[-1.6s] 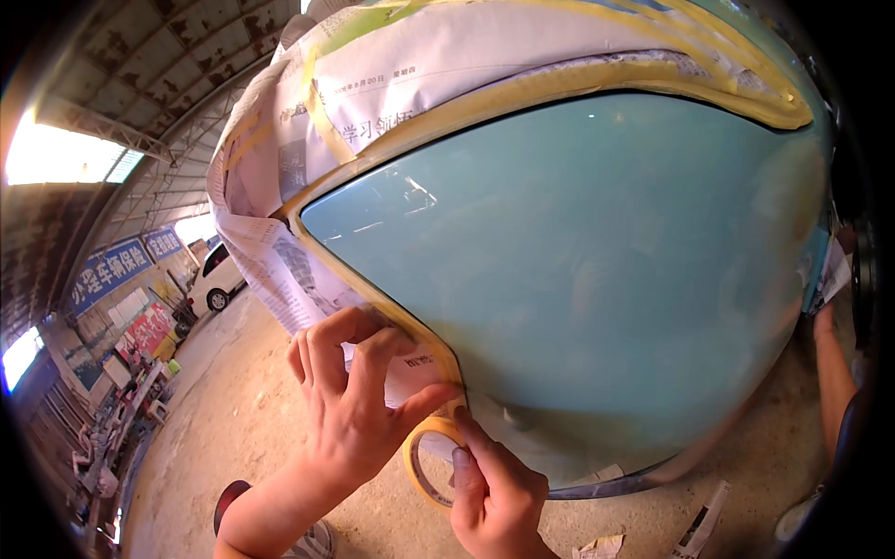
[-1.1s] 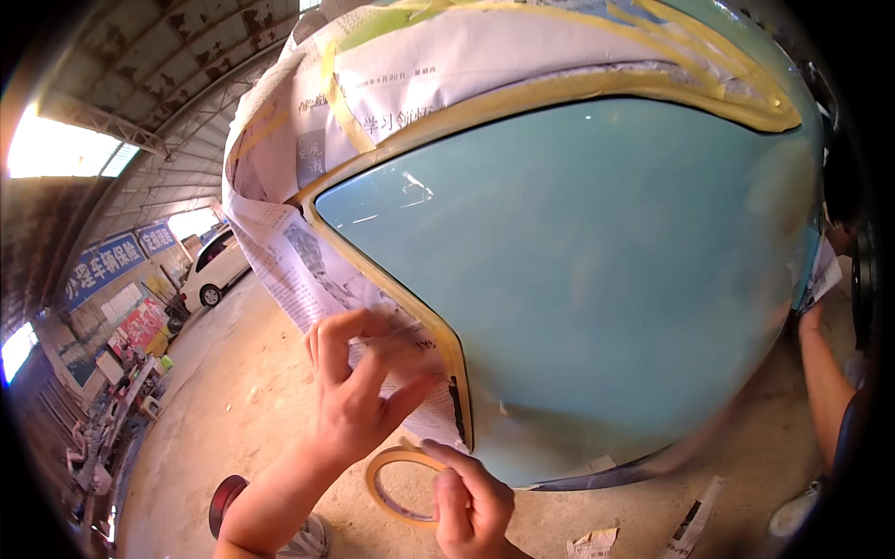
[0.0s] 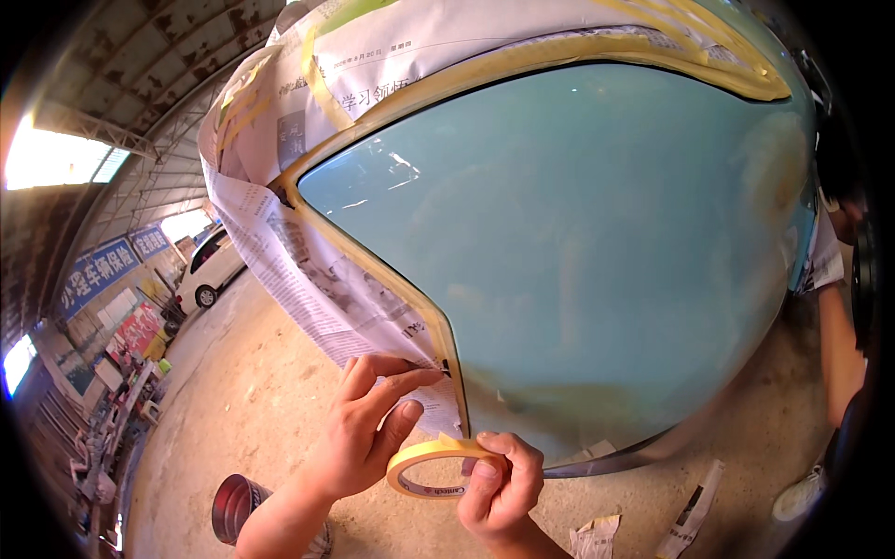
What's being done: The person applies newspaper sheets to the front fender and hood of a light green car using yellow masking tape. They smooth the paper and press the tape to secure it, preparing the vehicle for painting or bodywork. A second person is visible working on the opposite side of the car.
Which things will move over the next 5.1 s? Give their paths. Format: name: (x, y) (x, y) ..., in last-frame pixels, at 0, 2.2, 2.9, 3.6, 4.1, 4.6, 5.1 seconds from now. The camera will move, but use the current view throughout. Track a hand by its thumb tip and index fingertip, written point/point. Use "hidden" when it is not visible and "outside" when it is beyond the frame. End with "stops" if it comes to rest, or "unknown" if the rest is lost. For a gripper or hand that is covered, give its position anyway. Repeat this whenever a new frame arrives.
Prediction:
yellow masking tape roll: (442, 468) (433, 434) (444, 455) (444, 455) (460, 467) (454, 465) (459, 454)
left hand: (420, 404)/(429, 378) (437, 363)/(408, 342) (449, 377)/(415, 338) (460, 402)/(411, 353) (459, 404)/(387, 337) (470, 408)/(388, 338) (462, 419)/(403, 361)
right hand: (478, 462)/(486, 436) (450, 432)/(447, 389) (458, 459)/(458, 422) (457, 454)/(458, 416) (485, 470)/(482, 441) (468, 467)/(467, 429) (466, 463)/(469, 426)

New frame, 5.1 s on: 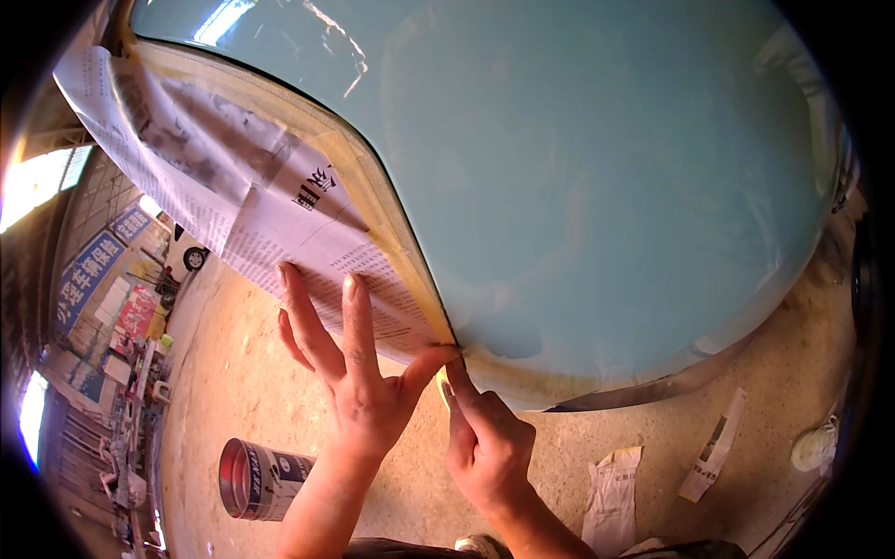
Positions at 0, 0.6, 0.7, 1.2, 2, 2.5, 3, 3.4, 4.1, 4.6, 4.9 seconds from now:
yellow masking tape roll: (449, 394) (395, 488) (401, 483) (476, 425) (464, 418) (465, 428) (465, 416) (473, 417) (468, 417) (447, 407) (442, 405)
left hand: (447, 347)/(342, 270) (457, 353)/(356, 279) (456, 353)/(359, 282) (454, 371)/(417, 326) (434, 375)/(427, 358) (455, 378)/(442, 363) (456, 367)/(434, 335) (436, 376)/(425, 346) (438, 375)/(436, 366) (439, 340)/(430, 336) (427, 334)/(401, 335)
right hand: (459, 404)/(457, 356) (398, 458)/(389, 450) (399, 453)/(389, 445) (496, 420)/(491, 395) (470, 416)/(474, 375) (463, 419)/(467, 375) (474, 420)/(476, 382) (494, 429)/(492, 402) (475, 433)/(475, 404) (464, 411)/(457, 366) (462, 411)/(456, 360)

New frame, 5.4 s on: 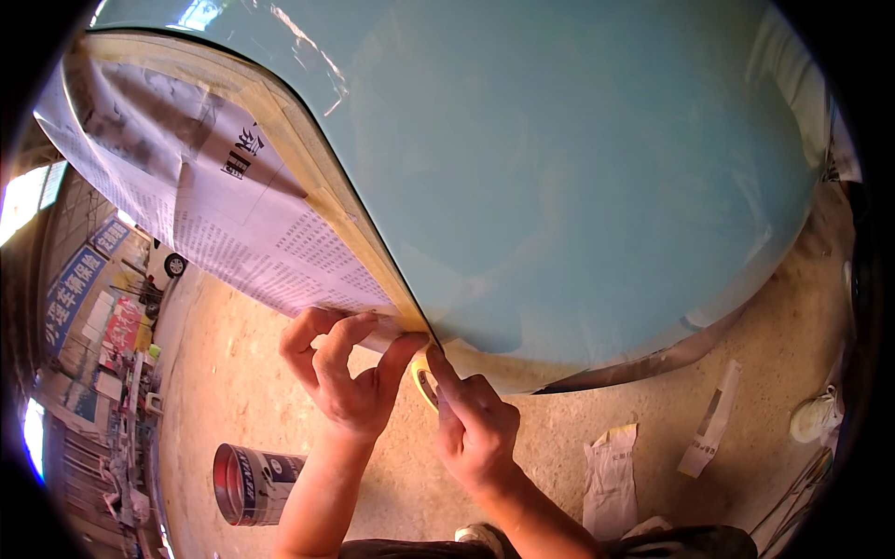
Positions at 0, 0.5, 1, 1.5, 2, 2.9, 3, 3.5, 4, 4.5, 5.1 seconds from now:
yellow masking tape roll: (427, 383) (438, 397) (422, 398) (420, 408) (436, 406) (411, 414) (406, 422) (403, 413) (401, 404) (398, 409) (412, 398)
left hand: (413, 328)/(366, 314) (420, 335)/(362, 318) (419, 332)/(358, 316) (434, 350)/(363, 326) (440, 353)/(356, 313) (438, 353)/(351, 315) (438, 353)/(350, 314) (439, 362)/(362, 316) (437, 361)/(369, 308) (423, 358)/(370, 311) (422, 361)/(376, 321)
right hand: (451, 395)/(436, 349) (468, 403)/(453, 366) (443, 406)/(438, 356) (436, 407)/(435, 360) (462, 412)/(456, 381) (428, 417)/(430, 366) (424, 417)/(427, 367) (412, 411)/(426, 372) (416, 417)/(422, 373) (407, 416)/(414, 368) (409, 411)/(424, 373)

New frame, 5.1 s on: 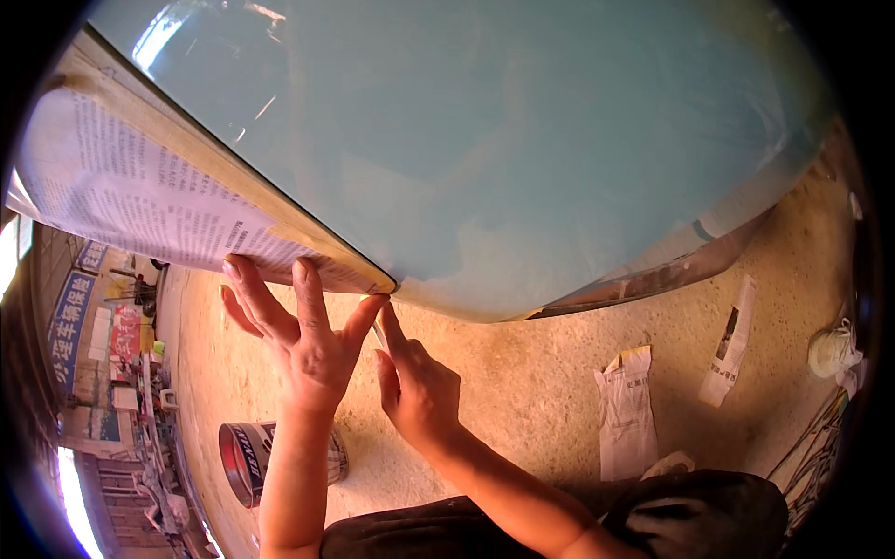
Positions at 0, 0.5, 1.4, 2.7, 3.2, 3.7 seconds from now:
yellow masking tape roll: (382, 340) (375, 363) (513, 398) (586, 497) (576, 481) (621, 491)
left hand: (383, 293)/(297, 250) (383, 295)/(309, 258) (456, 303)/(387, 286) (454, 264)/(477, 294) (464, 241)/(486, 276) (393, 178)/(432, 260)
right hand: (382, 355)/(389, 308) (384, 352)/(373, 320) (514, 405)/(512, 392) (587, 496)/(573, 468) (578, 484)/(562, 457) (621, 477)/(602, 449)

